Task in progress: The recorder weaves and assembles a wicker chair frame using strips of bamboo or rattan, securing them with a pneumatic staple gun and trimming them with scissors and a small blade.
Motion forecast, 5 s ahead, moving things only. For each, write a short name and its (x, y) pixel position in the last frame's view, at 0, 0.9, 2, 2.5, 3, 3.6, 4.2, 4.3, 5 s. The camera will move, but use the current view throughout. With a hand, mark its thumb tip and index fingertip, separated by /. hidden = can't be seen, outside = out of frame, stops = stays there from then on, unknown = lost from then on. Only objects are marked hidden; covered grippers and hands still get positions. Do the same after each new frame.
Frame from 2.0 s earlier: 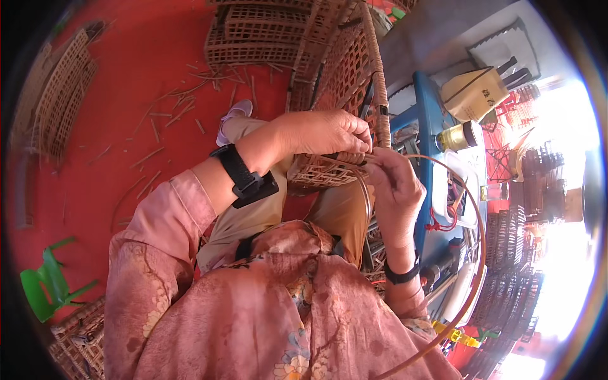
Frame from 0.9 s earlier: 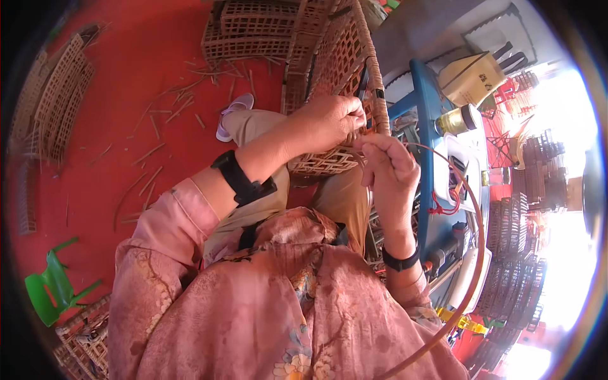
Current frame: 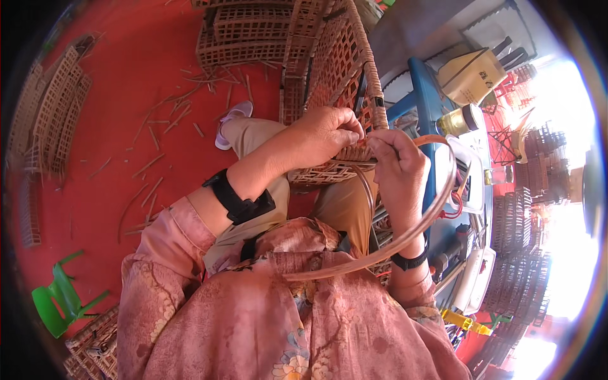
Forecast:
woven wicker chair frame: (340, 76) (357, 76) (352, 86) (342, 80) (336, 75) (331, 75) (331, 78) (333, 79) (355, 86)
long curved rattan strip: (432, 209) (389, 186) (410, 227) (413, 225) (364, 237) (359, 231) (365, 225) (355, 224) (410, 211)
pneumatic staple gun: (450, 251) (450, 251) (454, 251) (490, 254) (443, 180) (413, 165) (406, 153) (409, 156) (487, 251)
left hand: (357, 137)/(358, 138) (363, 145)/(359, 145) (364, 145)/(363, 148) (367, 145)/(365, 152) (371, 143)/(370, 148) (375, 146)/(364, 139) (367, 141)/(362, 149) (366, 140)/(364, 147) (356, 156)/(346, 153)
right hand: (375, 143)/(373, 140) (369, 164)/(373, 151) (447, 248)/(463, 252) (488, 263)/(507, 247) (450, 248)/(450, 235) (441, 234)/(440, 229) (436, 223)/(435, 219) (436, 224)/(433, 217) (471, 268)/(478, 253)

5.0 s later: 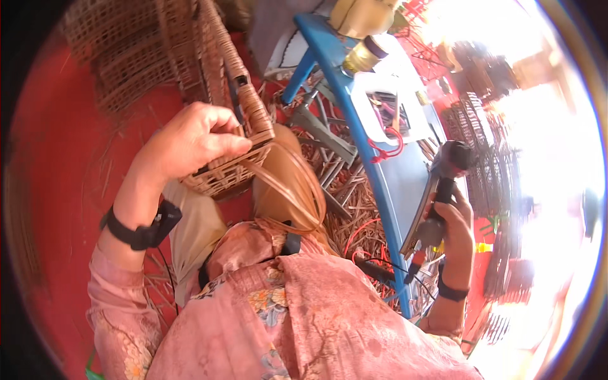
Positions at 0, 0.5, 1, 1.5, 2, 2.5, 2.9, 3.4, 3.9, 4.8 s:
woven wicker chair frame: (217, 76) (226, 71) (243, 62) (222, 72) (218, 102) (218, 102) (218, 102) (207, 80) (202, 78) (209, 79)
pneumatic staple gun: (442, 190) (428, 185) (421, 194) (408, 210) stops
purple-handled scissors: (388, 116) (388, 116) (411, 113) (392, 115) (450, 64) (225, 11) (347, 35) (298, 127) (284, 129) (322, 103)
left hand: (247, 147)/(238, 148) (249, 141)/(239, 146) (252, 130)/(248, 140) (248, 128)/(244, 143) (234, 85)/(239, 88) (239, 29)/(269, 27) (237, 57)/(249, 63) (249, 113)/(251, 126) (251, 116)/(258, 123) (227, 106)/(232, 103)
right hand: (439, 203)/(441, 182) (421, 179)/(434, 176) (388, 117)/(390, 120) (395, 118)/(392, 120) (468, 102)/(456, 89) (321, 73)/(261, 42) (372, 128)/(298, 64) (332, 143)/(309, 107) (317, 137)/(294, 104) (321, 130)/(324, 90)

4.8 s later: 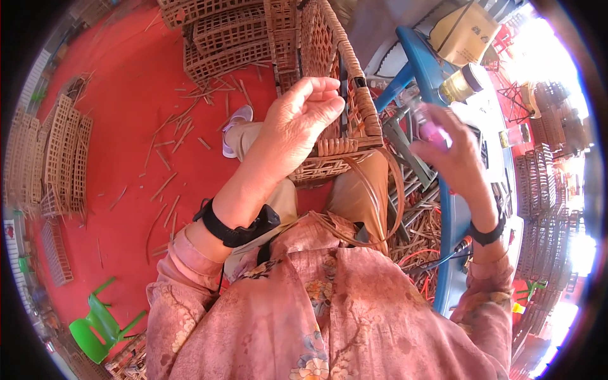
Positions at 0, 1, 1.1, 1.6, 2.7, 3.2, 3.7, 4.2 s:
woven wicker chair frame: (331, 71) (336, 73) (334, 72) (329, 62) (310, 46) (308, 51) (311, 68) (309, 75)
doubled rattan strip: (371, 195) (389, 174) (388, 174) (364, 54) (326, 15) (150, 112) (352, 25) (335, 36)
purple-handled scissors: (426, 123) (478, 162) stops
left hand: (345, 102)/(347, 100) (351, 128)/(352, 129) (349, 126)/(351, 128) (359, 120)/(352, 123) (358, 162)/(342, 144) (298, 190)/(285, 174) (341, 162)/(313, 148) (353, 165)/(330, 145)
right hand: (417, 149)/(426, 111) (409, 145)/(405, 117) (396, 149)/(388, 125) (380, 117)/(378, 94) (362, 110)/(348, 111) (268, 198)/(263, 190) (359, 95)/(344, 91) (355, 115)/(348, 115)

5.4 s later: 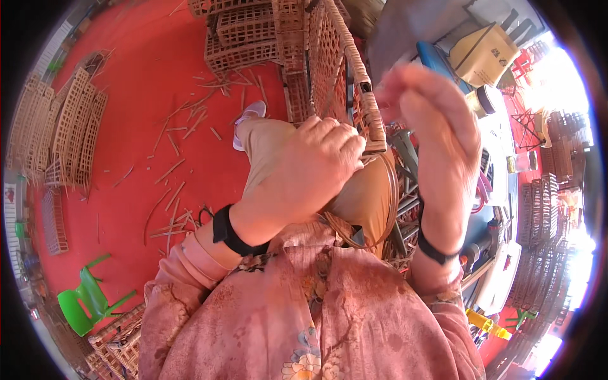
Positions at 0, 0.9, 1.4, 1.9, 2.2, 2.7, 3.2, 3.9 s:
doubled rattan strip: hidden (361, 164) (366, 182) (397, 228) (402, 191) (349, 189) (361, 173) (367, 193)
left hand: (354, 166)/(359, 143) (359, 152)/(367, 141) (365, 148)/(368, 138) stops
right hand: (402, 98)/(401, 72) (348, 174)/(356, 167) (367, 204)/(369, 195) (402, 233)/(390, 208) (414, 226)/(422, 204) (353, 218)/(339, 209) (363, 191)/(359, 179) (363, 172)/(367, 158)

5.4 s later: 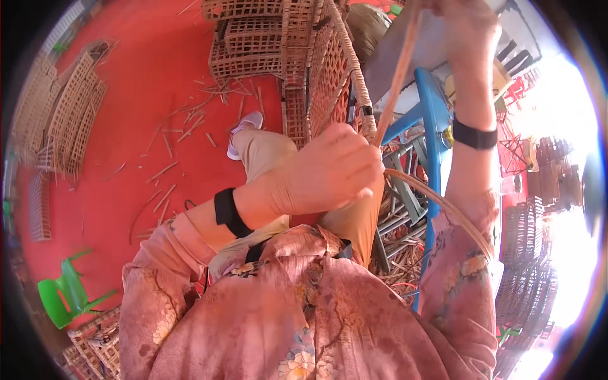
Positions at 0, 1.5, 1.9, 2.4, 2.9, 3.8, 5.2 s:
woven wicker chair frame: (334, 85) (346, 99) stops
doubled rattan strip: (399, 76) (352, 180) (351, 178) (363, 192) (388, 234) (357, 192) (344, 199)
left hand: (364, 181)/(373, 161) (368, 163)/(369, 157) stops
right hand: outside (349, 194)/(353, 192) (348, 187)/(353, 183) (361, 208)/(365, 197) (397, 232)/(388, 205) (360, 204)/(355, 198) (368, 179)/(361, 178)

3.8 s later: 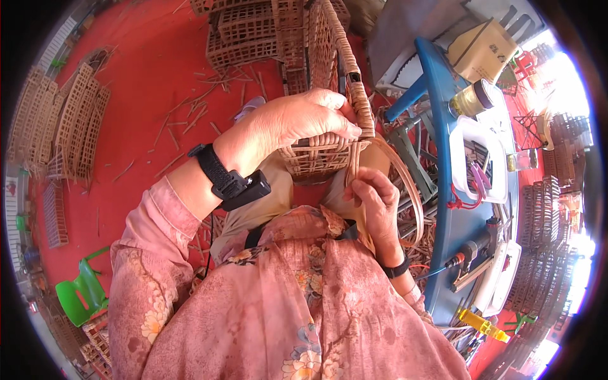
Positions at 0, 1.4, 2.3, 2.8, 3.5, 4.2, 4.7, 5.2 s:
long curved rattan strip: (414, 195) (414, 195) (414, 195) (414, 195) (414, 195) (414, 195) (434, 223) (376, 224)
doubled rattan strip: (353, 166) (338, 175) (376, 124) (394, 66) (411, 52) (437, 73) (429, 97) (442, 97)
left hand: (360, 133)/(360, 130) (359, 131)/(360, 128) (362, 131)/(362, 130) (354, 119)/(353, 118) (375, 118)/(373, 113) (389, 128)/(383, 118) (410, 206)/(423, 191) (367, 191)/(360, 191)
right hand: (357, 179)/(353, 173) (363, 151)/(356, 151) (401, 99)/(399, 93) outside (450, 55)/(448, 40) (404, 119)/(407, 102) (432, 100)/(421, 93) (448, 103)/(434, 93)

